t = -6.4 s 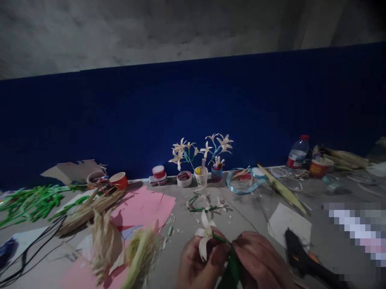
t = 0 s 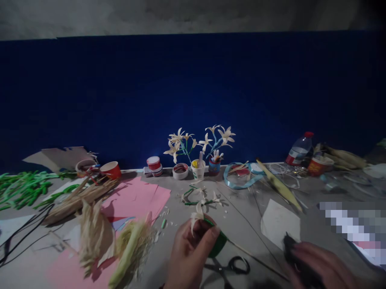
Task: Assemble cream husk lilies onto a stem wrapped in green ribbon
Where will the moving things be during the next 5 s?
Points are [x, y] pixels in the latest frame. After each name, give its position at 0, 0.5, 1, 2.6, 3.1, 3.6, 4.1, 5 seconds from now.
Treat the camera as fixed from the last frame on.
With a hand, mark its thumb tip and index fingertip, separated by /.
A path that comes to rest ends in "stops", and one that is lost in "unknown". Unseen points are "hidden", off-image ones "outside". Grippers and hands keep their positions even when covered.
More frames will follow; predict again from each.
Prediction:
cream husk lily on stem with green ribbon: [209, 224] [214, 230] [218, 237] [229, 266] [226, 280] [222, 281] [218, 236] [208, 231]
left hand: [219, 225]/[214, 235] [227, 232]/[220, 241] [227, 238]/[224, 246] [233, 265]/[236, 279] outside/[231, 280] outside [226, 243]/[227, 248] [220, 237]/[212, 233]

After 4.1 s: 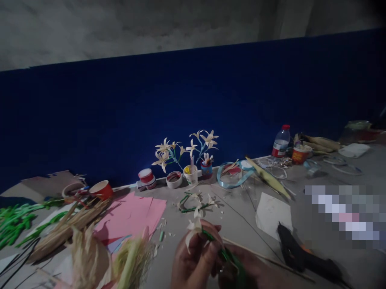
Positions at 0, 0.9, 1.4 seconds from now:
cream husk lily on stem with green ribbon: [208, 236] [199, 233] [195, 240]
left hand: [214, 241]/[217, 246] [209, 236]/[203, 234] [204, 237]/[202, 241]

